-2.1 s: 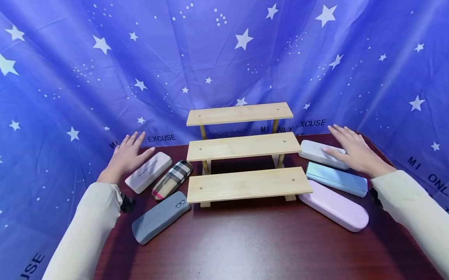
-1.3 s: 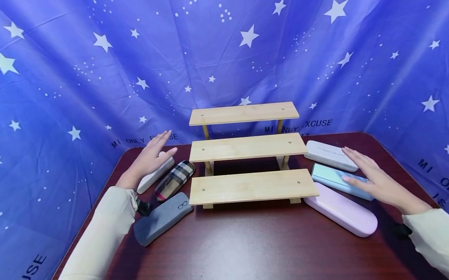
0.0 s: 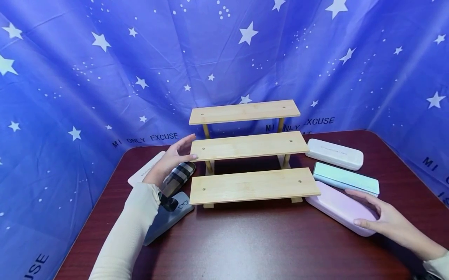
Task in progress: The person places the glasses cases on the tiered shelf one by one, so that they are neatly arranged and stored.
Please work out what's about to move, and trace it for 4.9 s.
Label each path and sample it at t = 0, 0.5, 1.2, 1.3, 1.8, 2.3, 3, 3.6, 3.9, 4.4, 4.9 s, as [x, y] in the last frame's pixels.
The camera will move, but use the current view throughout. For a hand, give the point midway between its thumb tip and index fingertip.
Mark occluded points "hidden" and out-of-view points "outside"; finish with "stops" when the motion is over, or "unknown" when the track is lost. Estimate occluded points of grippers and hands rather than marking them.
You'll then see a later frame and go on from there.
pink glasses case: [341, 209] [341, 209] [340, 209] [341, 208] [347, 208] [356, 199] [366, 175] [341, 144] [321, 138] [284, 128] [259, 121]
right hand: [355, 206] [357, 206] [355, 209] [355, 208] [362, 208] [370, 199] [382, 174] [356, 144] [336, 136] [299, 124] [271, 116]

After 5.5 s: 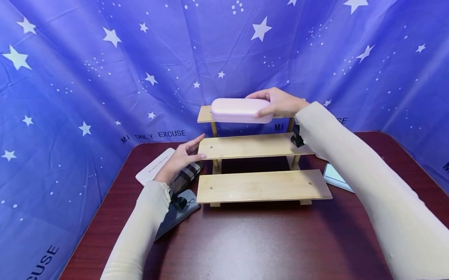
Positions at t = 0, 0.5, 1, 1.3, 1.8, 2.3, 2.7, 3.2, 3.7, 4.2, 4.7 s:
pink glasses case: [242, 110] [230, 108] [223, 108] stops
right hand: [254, 108] [242, 104] [233, 103] [231, 103] [232, 102] [236, 98] [258, 89] [296, 97] [337, 118] [365, 143] [381, 169]

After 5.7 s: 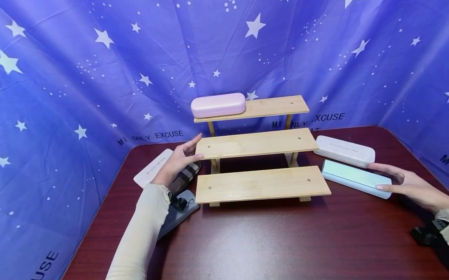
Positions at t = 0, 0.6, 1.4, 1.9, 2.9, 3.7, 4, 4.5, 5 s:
light blue glasses case: [356, 179] [357, 178] [356, 179] [365, 172] [343, 117] [295, 100] [285, 100] [277, 101] [274, 101]
right hand: [377, 176] [372, 180] [372, 182] [382, 173] [360, 118] [310, 98] [300, 98] [291, 97] [287, 98]

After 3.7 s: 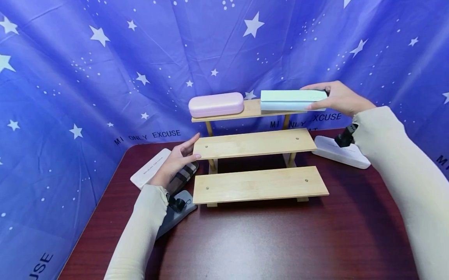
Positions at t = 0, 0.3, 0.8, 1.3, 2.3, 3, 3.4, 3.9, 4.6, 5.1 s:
light blue glasses case: [293, 100] [283, 100] [275, 100] stops
right hand: [308, 98] [298, 97] [289, 97] [285, 98] [319, 99] [348, 130] [357, 145] [363, 149] [361, 150] [361, 152]

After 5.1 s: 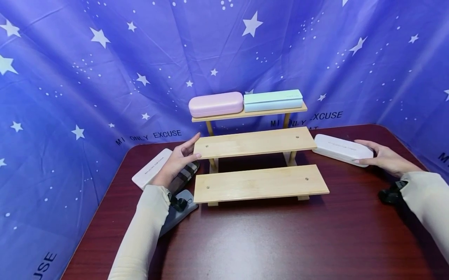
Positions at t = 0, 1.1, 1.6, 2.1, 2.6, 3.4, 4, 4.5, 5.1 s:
white glasses case: [342, 150] [343, 150] [348, 147] [362, 131] [371, 115] [322, 122] [289, 129] [278, 132] [277, 134]
right hand: [361, 150] [362, 151] [367, 146] [383, 130] [395, 115] [343, 118] [308, 124] [295, 128] [293, 130]

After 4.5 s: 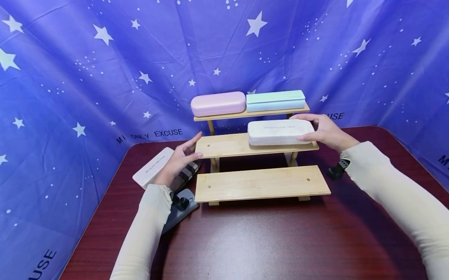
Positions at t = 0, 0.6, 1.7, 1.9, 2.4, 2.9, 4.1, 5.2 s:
gray glasses case with glasses logo: [179, 212] [179, 212] [179, 212] [179, 212] [179, 212] [179, 212] [179, 212] [167, 217]
left hand: [204, 143] [204, 143] [204, 143] [204, 143] [201, 143] [185, 157] [159, 216] [161, 222]
right hand: [298, 128] [296, 130] [298, 130] [302, 129] [324, 132] [323, 158] [313, 177] [313, 177]

